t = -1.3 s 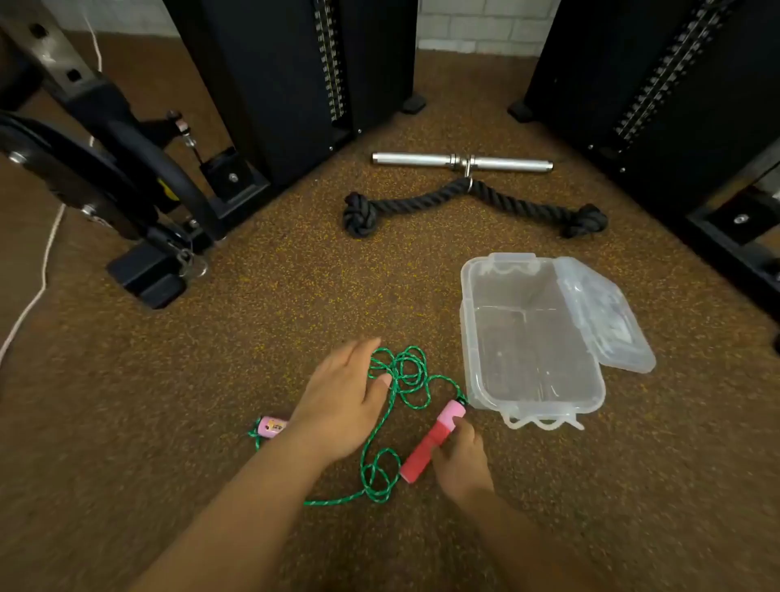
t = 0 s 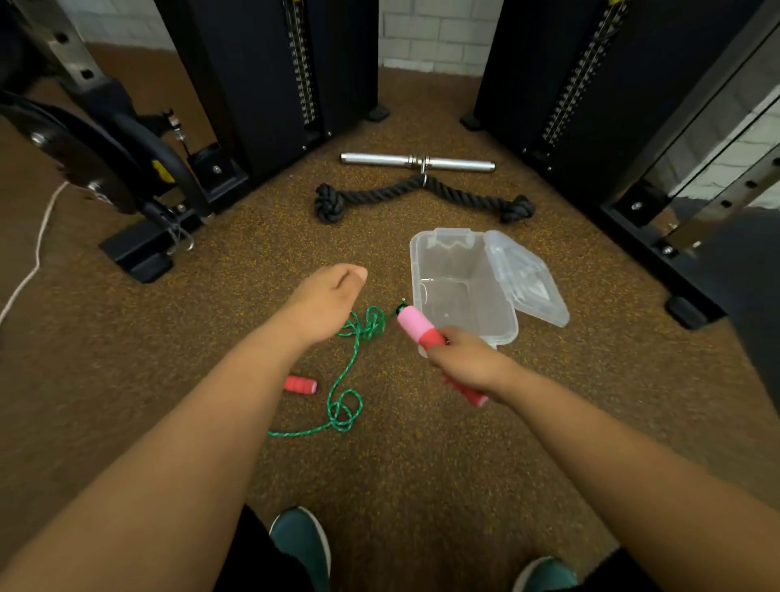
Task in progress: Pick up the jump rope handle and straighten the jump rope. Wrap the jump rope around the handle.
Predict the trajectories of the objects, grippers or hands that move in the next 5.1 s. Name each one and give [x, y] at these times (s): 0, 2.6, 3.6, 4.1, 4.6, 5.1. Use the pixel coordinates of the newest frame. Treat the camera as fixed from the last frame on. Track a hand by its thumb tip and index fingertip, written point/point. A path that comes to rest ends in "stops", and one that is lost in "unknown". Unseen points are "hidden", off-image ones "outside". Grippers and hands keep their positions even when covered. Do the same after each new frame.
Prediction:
green jump rope with pink and red handles: [427, 334] [409, 375] [368, 341] [402, 388] [350, 322] [333, 315]
left hand: [362, 273]/[365, 274] [428, 235]/[498, 292] [327, 203]/[428, 267] [475, 286]/[458, 355] [330, 199]/[328, 240] [299, 200]/[304, 234]
right hand: [426, 347]/[424, 346] [434, 338]/[421, 351] [423, 336]/[411, 352] [478, 262]/[478, 301] [558, 277]/[550, 303] [548, 316]/[534, 292]

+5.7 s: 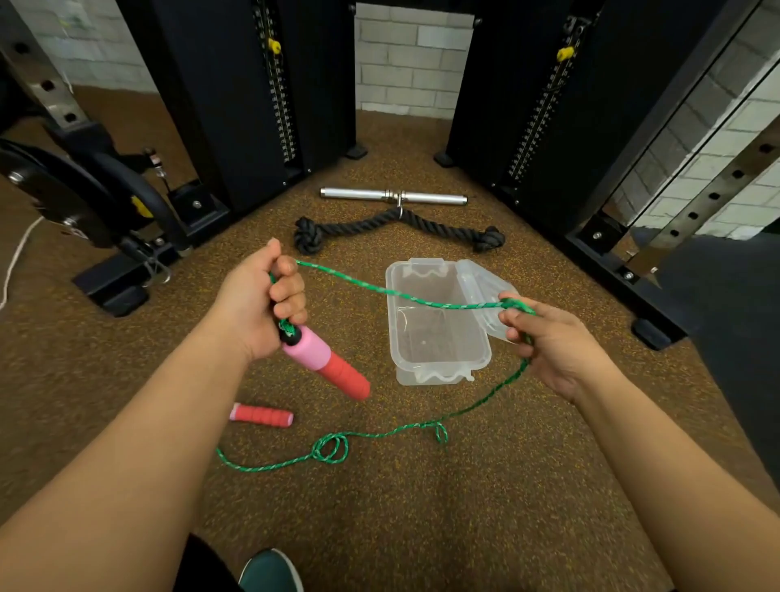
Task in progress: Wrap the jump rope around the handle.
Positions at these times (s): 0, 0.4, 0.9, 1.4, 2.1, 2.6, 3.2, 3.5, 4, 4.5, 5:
green jump rope with pink and red handles: [308, 348] [333, 362] [353, 382] [296, 352] [351, 413] [368, 387] [344, 418] [362, 395] [341, 365] [334, 363] [326, 362]
left hand: [281, 239]/[285, 271] [335, 252]/[347, 287] [369, 272]/[392, 308] [276, 246]/[306, 266] [404, 303]/[408, 352] [350, 251]/[427, 310] [423, 316]/[435, 392] [400, 295]/[376, 335] [352, 257]/[336, 299] stops
right hand: [504, 314]/[499, 300] [468, 321]/[460, 335] [428, 323]/[434, 346] [479, 346]/[454, 345] [396, 355]/[376, 336] [386, 380]/[400, 391] [427, 302]/[427, 332] [441, 305]/[448, 350] [435, 358]/[418, 330] [461, 312]/[455, 317] [485, 295]/[483, 297]

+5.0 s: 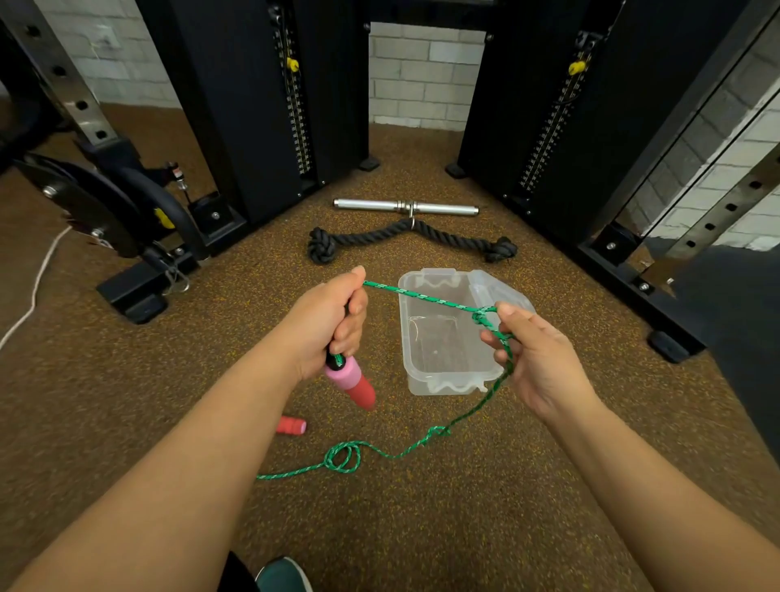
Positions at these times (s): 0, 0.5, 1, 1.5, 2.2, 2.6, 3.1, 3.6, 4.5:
green jump rope with pink and red handles: [344, 371] [342, 373] [349, 385] [332, 365] [374, 412] [380, 428] [380, 362] [361, 406] [352, 372]
left hand: [366, 273]/[357, 311] [368, 276]/[358, 314] [384, 289]/[375, 327] [348, 267]/[342, 303] [417, 307]/[421, 360] [420, 311]/[467, 365] [325, 240]/[410, 273] [390, 278]/[448, 379] [366, 268]/[388, 307]
right hand: [500, 306]/[498, 309] [476, 330]/[469, 333] [518, 296]/[486, 305] [479, 332]/[474, 344] [418, 348]/[395, 328] [412, 365]/[394, 321] [407, 386]/[408, 395] [423, 335]/[423, 361] [445, 344]/[426, 364]

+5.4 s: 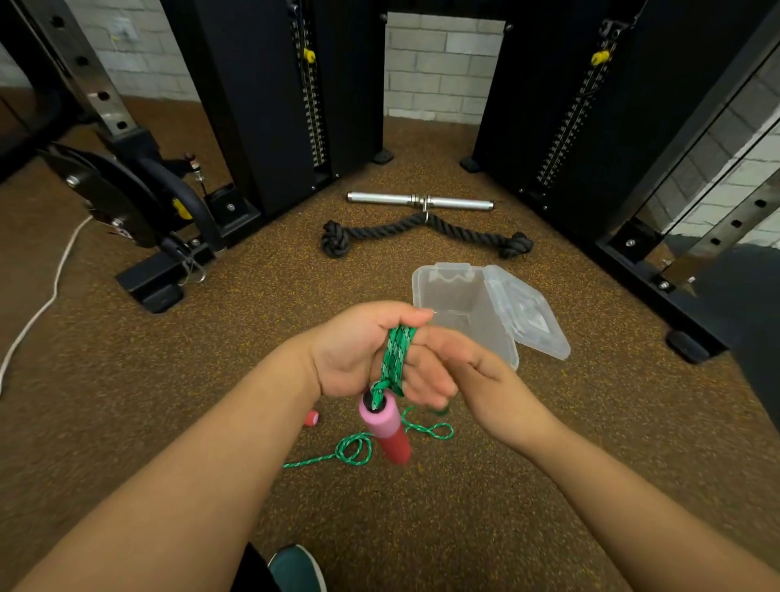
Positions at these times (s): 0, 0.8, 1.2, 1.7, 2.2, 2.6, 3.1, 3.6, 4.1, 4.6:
green jump rope with pink and red handles: [380, 414] [386, 379] [382, 413] [387, 402] [384, 365] [392, 380] [387, 416] [398, 397] [369, 348] [324, 327]
left hand: [431, 318]/[470, 367] [370, 254]/[434, 300] [416, 286]/[464, 363] [440, 292]/[454, 359] [384, 255]/[431, 275] [371, 245]/[414, 296] [411, 271]/[458, 368] [441, 279]/[442, 327] [343, 232]/[346, 267] [267, 231]/[281, 254]
right hand: [435, 348]/[408, 338] [445, 323]/[432, 360] [465, 300]/[448, 328] [469, 324]/[459, 348] [442, 354]/[436, 384] [402, 379]/[407, 406] [476, 278]/[453, 304] [475, 300]/[467, 338] [494, 319]/[478, 335] [515, 337]/[491, 345]

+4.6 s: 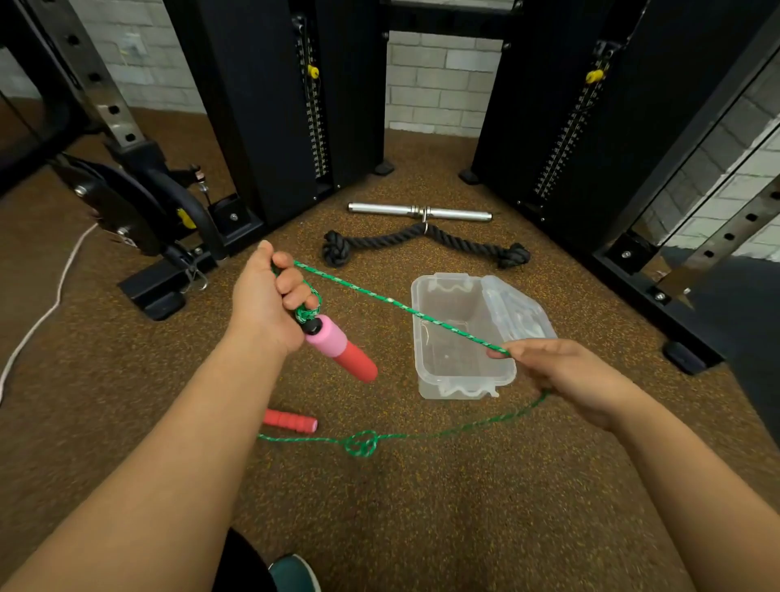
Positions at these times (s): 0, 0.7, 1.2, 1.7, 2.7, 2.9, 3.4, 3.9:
green jump rope with pink and red handles: [324, 336] [403, 410] [388, 380] [392, 426] [399, 366] [396, 378] [398, 396] [395, 398]
left hand: [271, 242]/[284, 264] [395, 263]/[478, 327] [364, 254]/[414, 302] [438, 291]/[470, 402] [385, 266]/[424, 277] [374, 253]/[427, 297] [405, 271]/[439, 352] [402, 270]/[464, 364]
right hand: [510, 347]/[488, 354] [447, 353]/[434, 370] [411, 380]/[409, 395] [460, 301]/[456, 334] [424, 381]/[425, 404] [409, 386]/[410, 409] [447, 328]/[438, 358] [459, 317]/[445, 337]

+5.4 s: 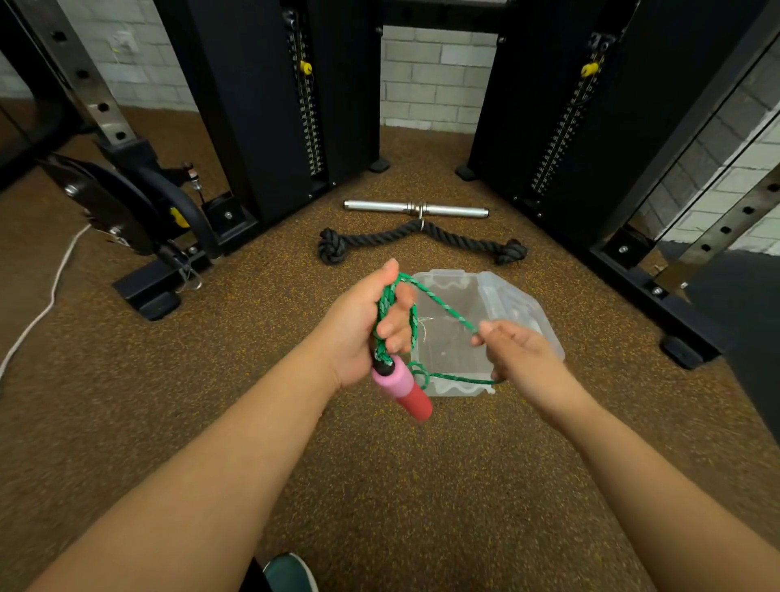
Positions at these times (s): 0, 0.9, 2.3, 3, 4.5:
green jump rope with pink and red handles: [392, 375] [376, 394] [396, 381] [383, 379] [385, 348]
left hand: [399, 261]/[413, 304] [448, 297]/[460, 363] [405, 262]/[441, 293] [404, 271]/[446, 328] [347, 244]/[397, 250]
right hand: [483, 321]/[470, 348] [458, 297]/[457, 337] [456, 322]/[437, 342] [421, 335]/[424, 365] [427, 361]/[429, 391]

